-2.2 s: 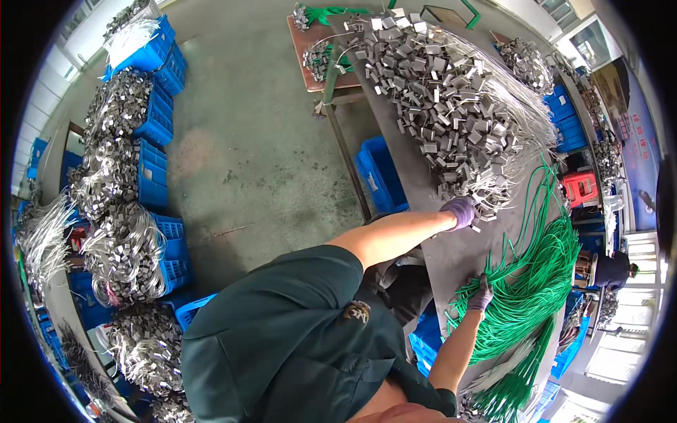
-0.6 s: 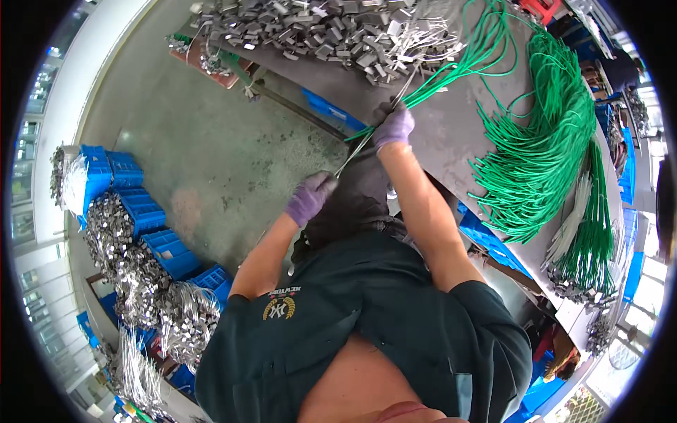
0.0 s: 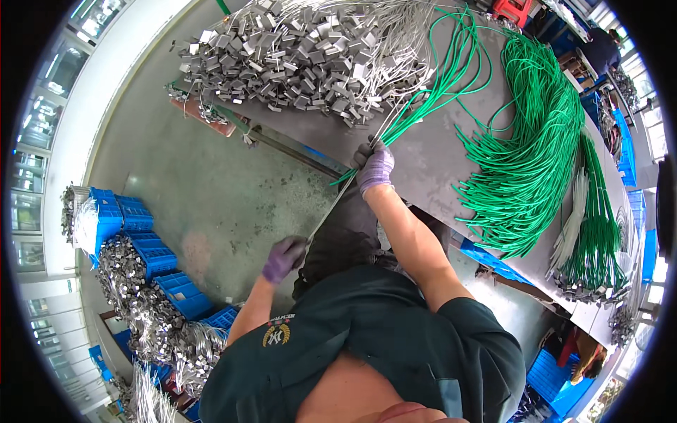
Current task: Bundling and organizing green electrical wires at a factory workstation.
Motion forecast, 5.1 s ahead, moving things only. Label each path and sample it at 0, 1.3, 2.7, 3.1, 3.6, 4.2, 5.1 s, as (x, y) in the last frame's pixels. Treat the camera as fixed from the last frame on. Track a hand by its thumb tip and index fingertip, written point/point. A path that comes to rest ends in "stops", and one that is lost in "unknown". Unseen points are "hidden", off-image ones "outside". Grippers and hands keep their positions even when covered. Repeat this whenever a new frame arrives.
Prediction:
bunch of green wire sleeves: (437, 95) (475, 99) (472, 103) (467, 105) (461, 97) (438, 97) (429, 104)
pair of white wires with metal end blocks: (344, 190) (368, 171) (369, 175) (367, 177) (372, 178) (364, 184) (352, 190)
left hand: (303, 249)/(306, 251) (306, 239)/(308, 242) (313, 239)/(313, 241) (318, 234)/(319, 236) (330, 224)/(329, 227) (352, 204)/(350, 204) (335, 210)/(338, 214)
right hand: (374, 137)/(372, 138) (449, 98)/(444, 99) (430, 110)/(427, 112) (418, 119)/(415, 121) (417, 129)/(413, 135) (392, 155)/(392, 162) (370, 167)/(372, 169)

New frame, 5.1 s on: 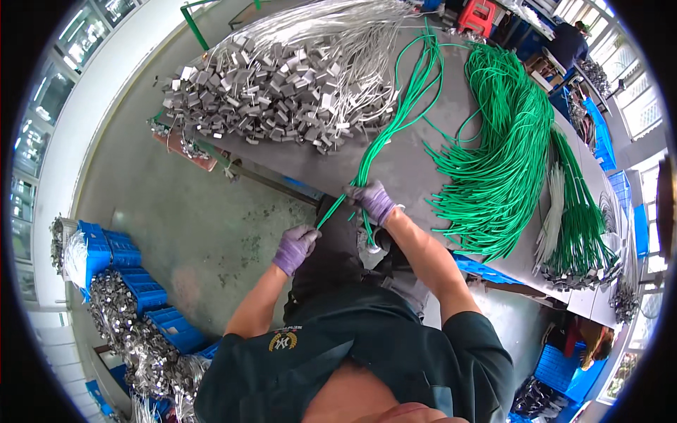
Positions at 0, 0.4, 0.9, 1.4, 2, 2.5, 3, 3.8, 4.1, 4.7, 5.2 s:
bunch of green wire sleeves: (396, 124) (410, 100) (414, 98) (398, 116) (398, 108) (404, 80) (408, 85) (387, 134) (377, 133) (375, 122) (383, 120)
pair of white wires with metal end blocks: (330, 213) (337, 195) (346, 186) (337, 197) (338, 199) (357, 185) (352, 184) (336, 209) (329, 207) (340, 192) (345, 194)
left hand: (316, 234)/(319, 237) (312, 233)/(317, 236) (334, 213)/(335, 209) (326, 221)/(327, 218) (321, 237)/(324, 242) (331, 226)/(334, 226) (333, 230)/(340, 229) (326, 214)/(328, 213) (316, 199)/(316, 185) (319, 202)/(319, 173) (334, 188)/(335, 161)
right hand: (345, 189)/(348, 191) (373, 148)/(374, 152) (395, 127)/(395, 127) (372, 154)/(378, 158) (372, 147)/(375, 151) (400, 118)/(399, 122) (400, 119)/(397, 122) (356, 176)/(359, 180) (347, 185)/(349, 189) (358, 171)/(358, 178) (358, 170)/(359, 177)

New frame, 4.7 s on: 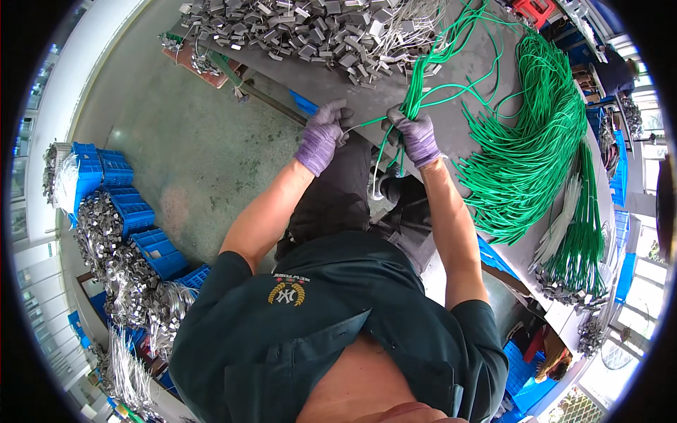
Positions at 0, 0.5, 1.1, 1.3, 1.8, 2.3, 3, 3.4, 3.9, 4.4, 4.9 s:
bunch of green wire sleeves: (423, 66) (432, 66) (435, 89) (438, 91) (420, 81) (422, 89) (506, 109) (501, 106) (509, 104) (496, 109) (499, 109)
pair of white wires with metal end blocks: (370, 129) (377, 132) (381, 131) (378, 136) (367, 141) (370, 125) (442, 121) (430, 94) (458, 131) stops
left hand: (340, 136)/(345, 103) (361, 123)/(367, 94) (361, 149)/(364, 164) (352, 132)/(366, 148) (357, 142)/(355, 153) (352, 120)/(368, 127) (412, 135)/(410, 128) (407, 111)/(401, 104) (424, 112)/(419, 90) (429, 88)/(420, 81) (420, 82)/(410, 84)
right hand: (392, 111)/(389, 119) (391, 110)/(390, 118) (403, 109)/(395, 119) (402, 113)/(395, 125) (380, 126)/(379, 135) (388, 126)/(388, 137) (487, 128)/(472, 123) (479, 130)/(466, 130) (480, 122)/(475, 123) (458, 135)/(459, 136) (456, 136)/(458, 135)

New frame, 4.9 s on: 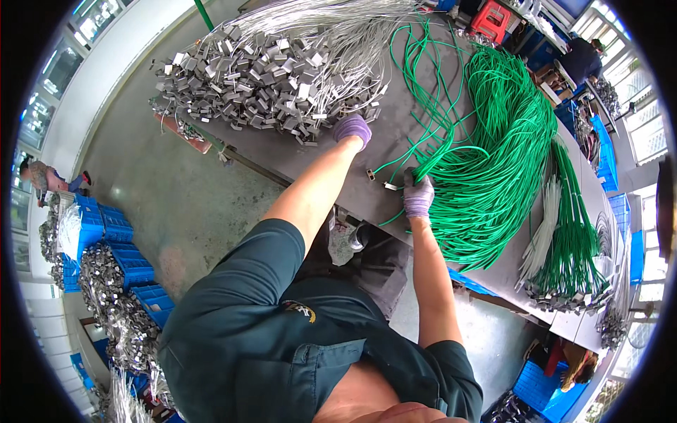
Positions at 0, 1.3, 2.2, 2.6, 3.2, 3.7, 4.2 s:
bunch of green wire sleeves: (446, 135) (449, 134) (403, 130) (399, 132) (414, 121) stops
pair of white wires with metal end blocks: (360, 106) (293, 197) (302, 217) (288, 221) (291, 210) stops
left hand: (367, 128)/(359, 132) (258, 255)/(257, 255) (252, 292)/(256, 291) (239, 301)/(241, 300) (231, 287)/(233, 285) (231, 283)/(232, 282) (234, 280)/(236, 280)
right hand: (407, 172)/(411, 171) (417, 168)/(419, 168) (348, 165)/(349, 166) (342, 146)/(338, 150) (367, 125)/(362, 128) (366, 125)/(361, 129) (370, 128)/(367, 130)

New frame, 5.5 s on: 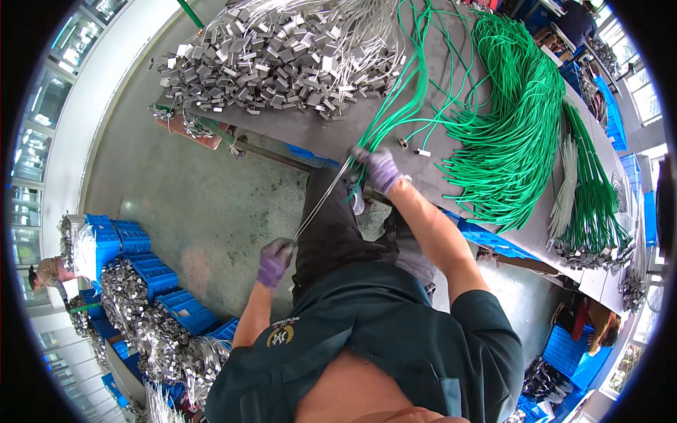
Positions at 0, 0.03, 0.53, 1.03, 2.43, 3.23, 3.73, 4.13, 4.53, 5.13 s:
bunch of green wire sleeves: (407, 104) (397, 102) (411, 106) (408, 103) (419, 44) (418, 65) (402, 96) (412, 94) (404, 99) (392, 118)
pair of white wires with metal end blocks: (323, 201) (320, 203) (332, 192) (328, 184) (327, 150) (330, 156) (330, 180) (332, 184) (331, 188) (323, 197)
left hand: (288, 250)/(291, 251) (291, 246)/(294, 247) (310, 222)/(313, 222) (311, 214)/(315, 218) (300, 201)/(305, 203) (307, 194)/(315, 194) (318, 201)/(322, 199) (319, 219)/(327, 213) (316, 221)/(327, 213) (303, 196)/(313, 196)
right hand: (360, 141)/(356, 146) (351, 151)/(349, 155) (354, 160)/(355, 163) (349, 148)/(355, 158) (382, 68)/(385, 83) (380, 89)/(380, 94) (360, 140)/(362, 149) (374, 125)/(377, 135) (363, 141)/(365, 152) (335, 173)/(342, 183)

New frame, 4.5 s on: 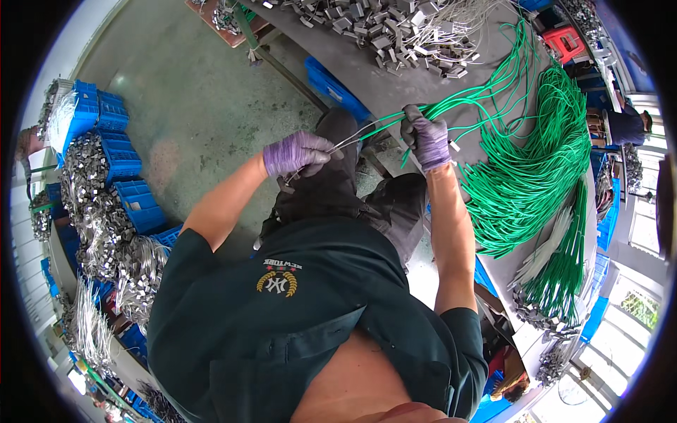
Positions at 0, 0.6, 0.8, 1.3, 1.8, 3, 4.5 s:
bunch of green wire sleeves: (474, 93) (452, 103) (452, 104) (483, 116) (501, 128) (496, 117) (498, 79)
pair of white wires with metal end blocks: (357, 135) (342, 140) (344, 138) (388, 135) (404, 142) (409, 134) (409, 133)
left hand: (326, 161)/(338, 158) (323, 130)/(331, 134) (326, 118)/(334, 123) (362, 142)/(363, 133) (366, 158)/(370, 155) (393, 148)/(399, 150) (386, 158)/(393, 152)
right hand: (413, 107)/(409, 118) (368, 122)/(369, 135) (372, 120)/(373, 134) (424, 123)/(422, 133) (482, 133)/(471, 139) (455, 114)/(444, 116) (447, 87)/(437, 93)

